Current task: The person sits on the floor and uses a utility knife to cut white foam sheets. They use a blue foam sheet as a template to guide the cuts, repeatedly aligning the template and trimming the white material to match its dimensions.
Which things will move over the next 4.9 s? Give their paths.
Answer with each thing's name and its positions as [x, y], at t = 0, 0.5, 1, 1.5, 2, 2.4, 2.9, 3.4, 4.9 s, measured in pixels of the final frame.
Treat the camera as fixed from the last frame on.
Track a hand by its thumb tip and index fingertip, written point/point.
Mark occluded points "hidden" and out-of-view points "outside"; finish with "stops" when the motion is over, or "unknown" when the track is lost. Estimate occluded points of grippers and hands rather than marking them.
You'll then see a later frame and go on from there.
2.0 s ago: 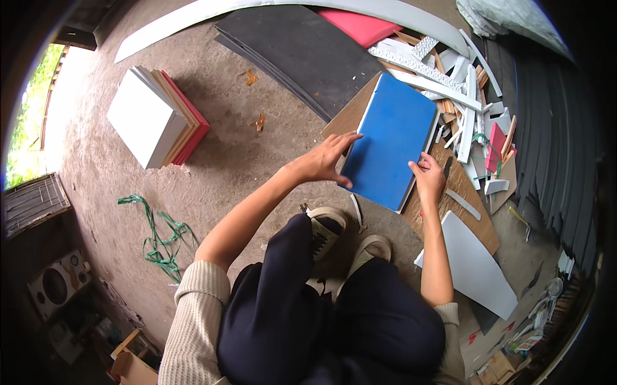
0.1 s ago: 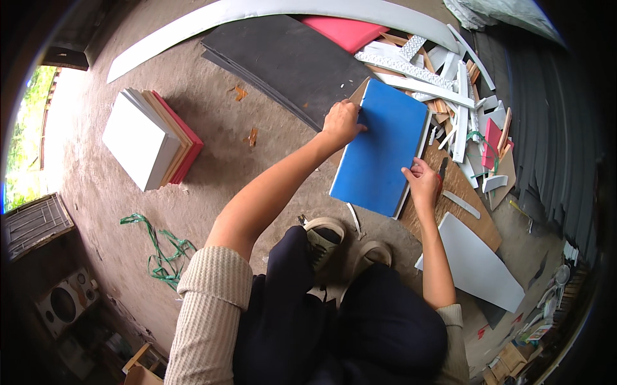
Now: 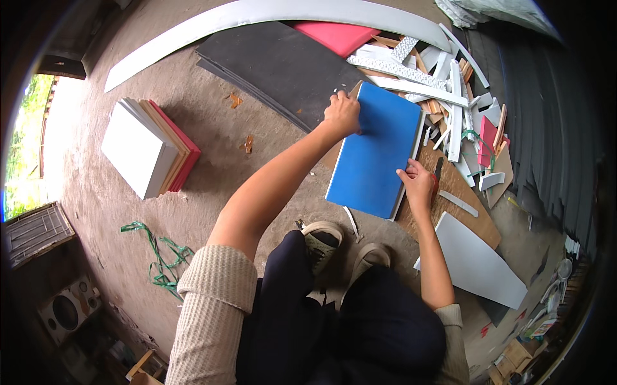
blue foam template sheet: [376, 150] [378, 151] [374, 151] [374, 149] [383, 140] [380, 142] [377, 141] [381, 141] hidden
red utility knife: [438, 173] [438, 173] [438, 173] [438, 173] [439, 181] [440, 157] [428, 114] [420, 167] [426, 111]
left hand: [356, 134]/[351, 107] [352, 134]/[361, 86] [354, 134]/[388, 99] [362, 214]/[387, 177] [382, 176]/[396, 141] [380, 170]/[396, 117] stops
right hand: [400, 171]/[409, 160] [397, 171]/[407, 160] [394, 170]/[403, 160] [393, 169]/[403, 158] [416, 192]/[438, 183] [421, 166]/[429, 168] [414, 121]/[420, 122] [409, 171]/[410, 176] [416, 117]/[420, 119]

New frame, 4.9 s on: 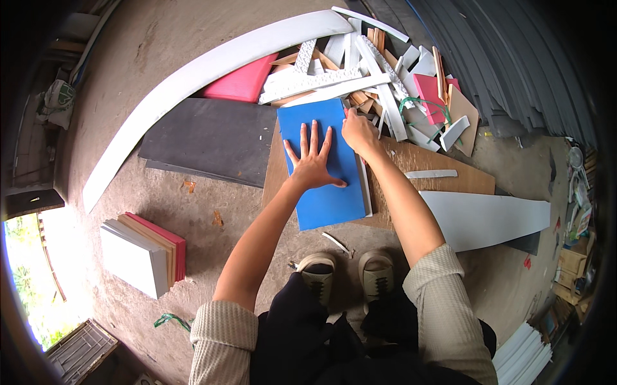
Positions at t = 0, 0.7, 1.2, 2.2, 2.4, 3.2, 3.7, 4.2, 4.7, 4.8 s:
blue foam template sheet: hidden [322, 160] [320, 162] [318, 160] [326, 161] [304, 160] [282, 222] stops
small white foam rectangle: [363, 183] [363, 183] [363, 183] [363, 183] [363, 183] [358, 184] [442, 321] [412, 308] [417, 300] [412, 301]
red utility knife: [346, 113] [370, 240] [349, 117] [385, 224] [384, 185] [393, 175] [479, 221] [462, 217] [452, 213] [445, 206]
right hand: [347, 119]/[353, 117] [369, 250]/[376, 242] [348, 126]/[356, 125] [381, 230]/[386, 230] [371, 185]/[381, 187] [374, 177]/[385, 172] [457, 217]/[468, 212] [455, 217]/[456, 210] [447, 221]/[453, 213] [441, 217]/[449, 209]

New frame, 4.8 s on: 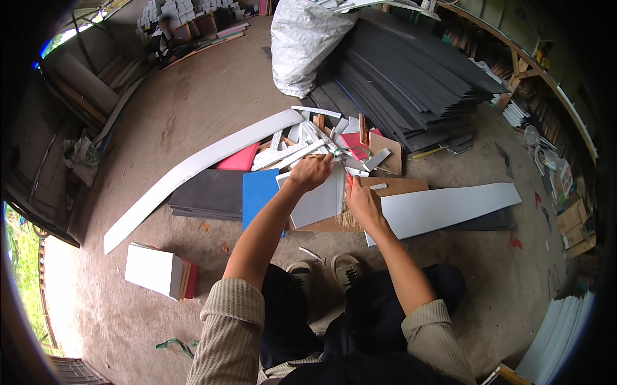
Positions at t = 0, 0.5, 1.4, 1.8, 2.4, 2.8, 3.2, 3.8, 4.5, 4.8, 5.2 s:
small white foam rectangle: [317, 196] [317, 197] [318, 198] [319, 198] [315, 195] [317, 193] [315, 187] [315, 189] [315, 193] [279, 194] [268, 191]
red utility knife: [349, 180] [347, 180] [347, 186] [348, 188] [345, 197] [345, 200] [340, 220] [347, 229] [378, 172] [355, 177] [326, 198]
white foam offcut strip: hidden hidden hidden hidden hidden hidden [345, 194] [343, 191] [330, 158] [330, 160] [318, 166]
left hand: [332, 168]/[329, 156] [332, 168]/[331, 156] [337, 172]/[335, 162] [338, 177]/[337, 166] [345, 179]/[336, 172] [345, 179]/[338, 173] [347, 182]/[339, 175] [339, 170]/[331, 163] [295, 153]/[290, 153] [244, 175]/[245, 173] [248, 224]/[244, 219]
right hand: [348, 186]/[356, 183] [346, 185]/[353, 184] [348, 189]/[352, 192] [344, 191]/[348, 195] [346, 200]/[350, 204] [343, 201]/[349, 207] [340, 223]/[344, 227] [344, 233]/[350, 233] [371, 184]/[377, 176] [351, 185]/[357, 179] [330, 205]/[333, 194]

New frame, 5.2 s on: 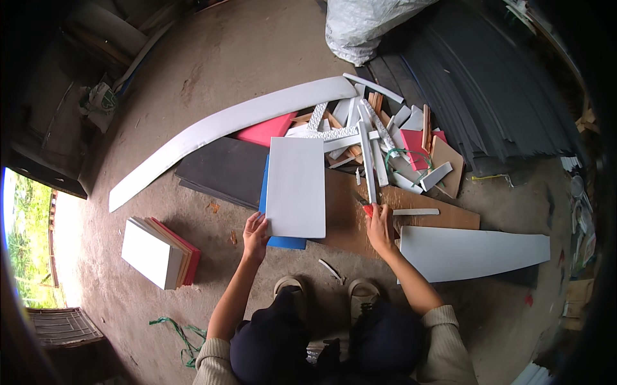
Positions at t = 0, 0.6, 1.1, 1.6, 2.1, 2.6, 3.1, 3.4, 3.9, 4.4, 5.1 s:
blue foam template sheet: [280, 242] [280, 242] [280, 242] [280, 242] [284, 200] [292, 194] [292, 194] [292, 194] [292, 194] [274, 191] [355, 206]
small white foam rectangle: [296, 187] [237, 195] [144, 259] [146, 249] stops
red utility knife: [367, 209] [368, 235] [368, 235] [368, 235] [366, 216] [427, 223] [453, 264] [452, 252] [378, 208] [383, 207] [436, 207]
long white foam sheet: [472, 252] [472, 252] [472, 252] [472, 252] [472, 252] [472, 252] [471, 258] [456, 251] [404, 215] [416, 206] [416, 206]
white foam offcut strip: [367, 162] [357, 148] stops
left hand: [265, 219]/[261, 211] [233, 245]/[227, 248] [170, 283]/[163, 283] [189, 262]/[174, 261] [298, 249]/[294, 235] [346, 225]/[347, 212] [413, 245]/[407, 219] [390, 223]/[383, 210] [292, 185]/[283, 172] [250, 220]/[241, 226] [306, 197]/[303, 191]
right hand: [369, 215]/[376, 202] [289, 234]/[288, 218] [180, 244]/[178, 234] [231, 233]/[223, 227] [376, 229]/[381, 214] [422, 233]/[430, 226] [451, 265]/[452, 262] [448, 254]/[452, 250] [378, 218]/[386, 208] [381, 215]/[390, 207] [434, 214]/[443, 207]

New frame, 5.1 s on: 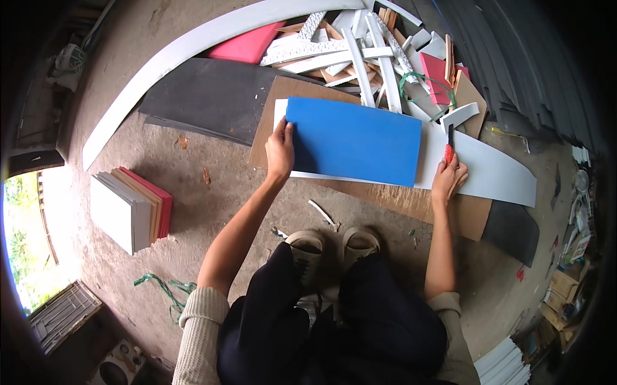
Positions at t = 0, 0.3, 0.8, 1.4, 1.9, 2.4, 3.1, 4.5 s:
blue foam template sheet: [354, 141] [343, 141] [327, 142] [326, 144] [334, 144] [336, 145] [341, 147] [354, 144]
red utility knife: [449, 152] [445, 164] [445, 164] [445, 164] [445, 164] [445, 164] [445, 164] [416, 146]
left hand: [286, 125]/[284, 117] [281, 142]/[270, 127] [276, 150]/[273, 134] [275, 154]/[272, 135] [280, 173]/[278, 153] [278, 178]/[278, 155] [274, 177]/[279, 155] [380, 186]/[386, 140]
right hand: [444, 159]/[456, 153] [405, 160]/[416, 150] [395, 155]/[407, 143] [396, 158]/[407, 146] [397, 161]/[404, 145] [395, 164]/[403, 147] [390, 164]/[399, 148] [417, 152]/[420, 154]

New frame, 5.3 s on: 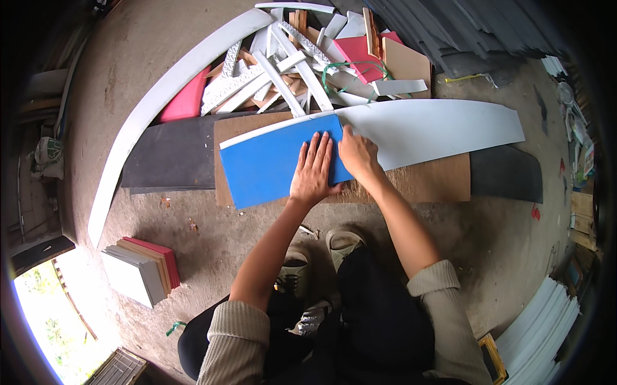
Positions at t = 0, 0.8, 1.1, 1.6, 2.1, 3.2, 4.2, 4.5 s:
blue foam template sheet: [286, 163] [284, 166] [289, 160] [288, 164] [287, 168] [172, 164] [171, 170] [171, 170]
red utility knife: [343, 126] [361, 188] [345, 122] [338, 117] [359, 184] [354, 149] [380, 149] [368, 164]
long white foam sheet: [388, 135] [388, 135] [388, 135] [388, 135] [388, 135] [388, 135] [389, 145] [387, 152]
right hand: [339, 143]/[346, 133] [360, 194]/[366, 183] [342, 133]/[349, 124] [336, 129]/[344, 124] [356, 196]/[363, 189] [351, 151]/[357, 146] [376, 161]/[382, 163] [366, 173]/[374, 173]

